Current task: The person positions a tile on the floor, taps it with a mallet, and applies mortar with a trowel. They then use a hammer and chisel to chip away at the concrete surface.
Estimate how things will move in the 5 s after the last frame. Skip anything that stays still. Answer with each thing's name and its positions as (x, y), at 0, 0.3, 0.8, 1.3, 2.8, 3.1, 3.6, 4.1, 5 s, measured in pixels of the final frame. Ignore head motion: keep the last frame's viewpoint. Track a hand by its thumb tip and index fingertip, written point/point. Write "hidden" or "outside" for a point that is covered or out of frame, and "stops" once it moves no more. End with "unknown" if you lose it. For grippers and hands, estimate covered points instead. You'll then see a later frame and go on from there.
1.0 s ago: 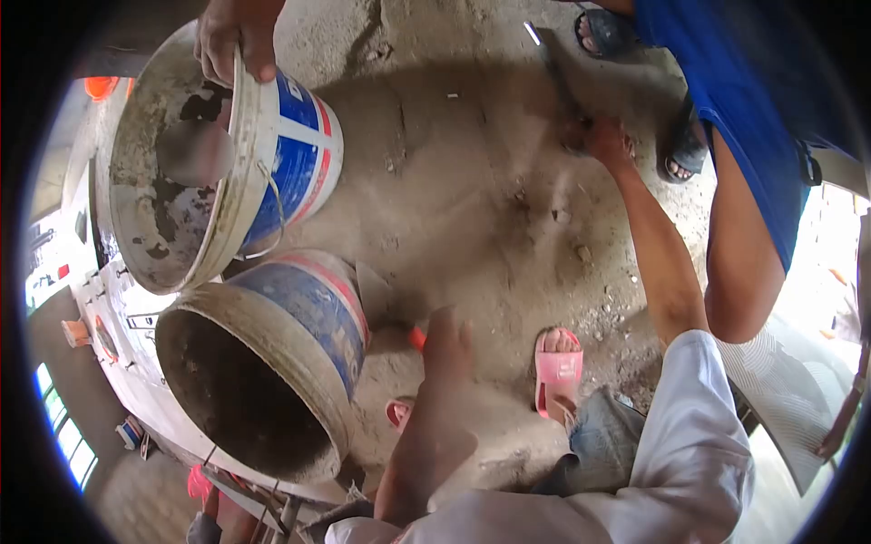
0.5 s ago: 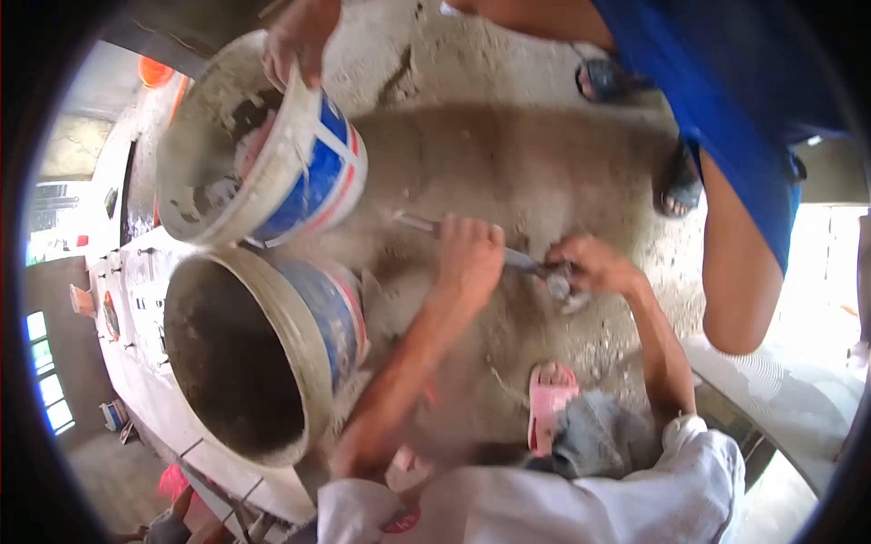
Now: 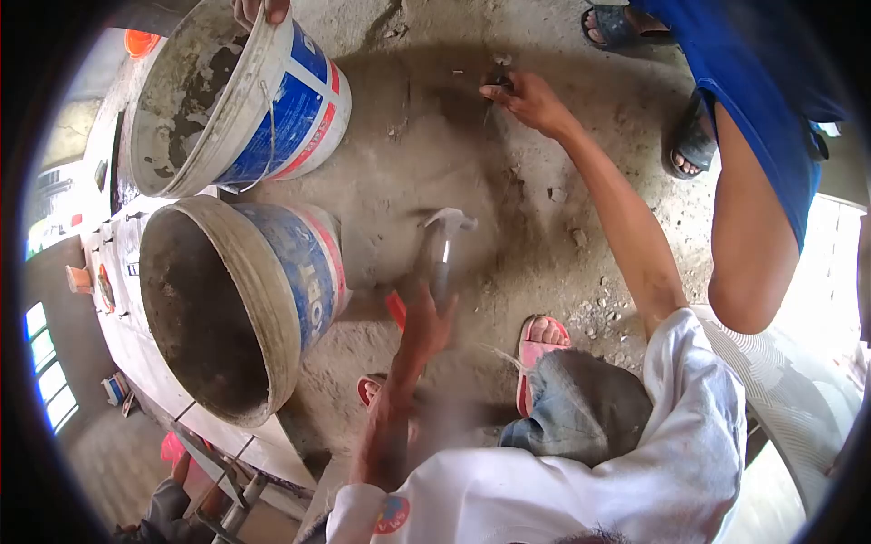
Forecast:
claw hammer with grey grip: (444, 261) (441, 245) (412, 183) (411, 137) (369, 171) (182, 281) (204, 206) (290, 178) (187, 217)
metal chisel: (499, 84) (490, 86) (483, 89) (485, 92) (468, 95) (464, 93) stops
left hand: (452, 297)/(425, 278) (449, 286)/(434, 288) (432, 168)/(401, 164) (449, 164)/(410, 160) (391, 216)/(384, 234) (325, 208)/(334, 182) (354, 159)/(338, 152) (404, 172)/(383, 167) (305, 172)/(295, 181)
right hand: (483, 91)/(490, 87) (482, 103)/(486, 89) (479, 109)/(472, 83) (482, 109)/(475, 84) (464, 112)/(462, 92) (464, 112)/(456, 88) (465, 112)/(457, 89) (462, 113)/(455, 91) (457, 116)/(460, 100)

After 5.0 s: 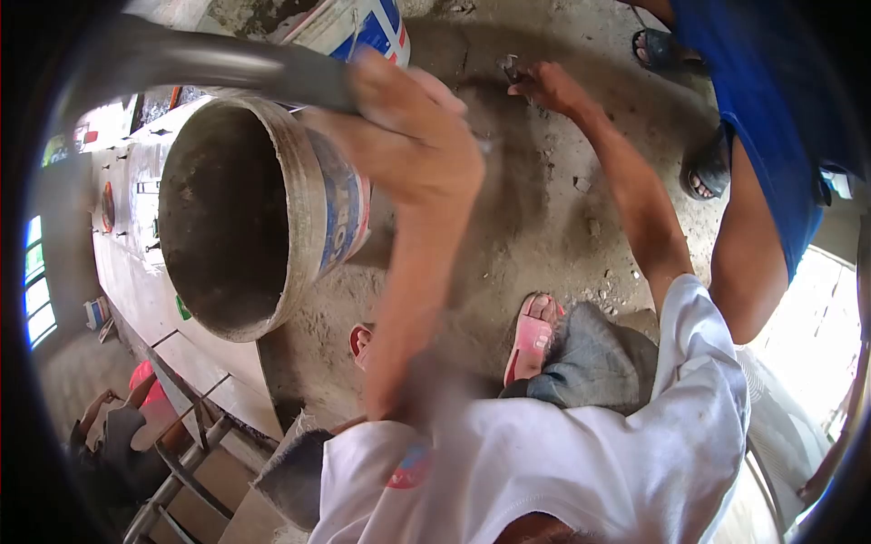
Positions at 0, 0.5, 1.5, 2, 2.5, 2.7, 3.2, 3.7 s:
claw hammer with grey grip: (293, 75) (307, 87) (438, 179) (397, 40) outside (534, 88) (462, 106) (223, 41)
metal chisel: (517, 75) (515, 73) (608, 95) (543, 68) (561, 70) (562, 73) (562, 71) (534, 62)
left hand: (431, 66)/(401, 81) (461, 51)/(406, 72) (450, 209)/(442, 220) (470, 82)/(457, 95) (578, 40)/(530, 48) (533, 116)/(500, 117) (474, 138)/(458, 161) (370, 42)/(374, 55)
right hand: (513, 91)/(517, 79) (514, 90)/(513, 72) (593, 97)/(595, 96) (538, 81)/(540, 64) (550, 85)/(553, 72) (545, 79)/(551, 69) (546, 76)/(551, 67) (525, 77)/(529, 64)

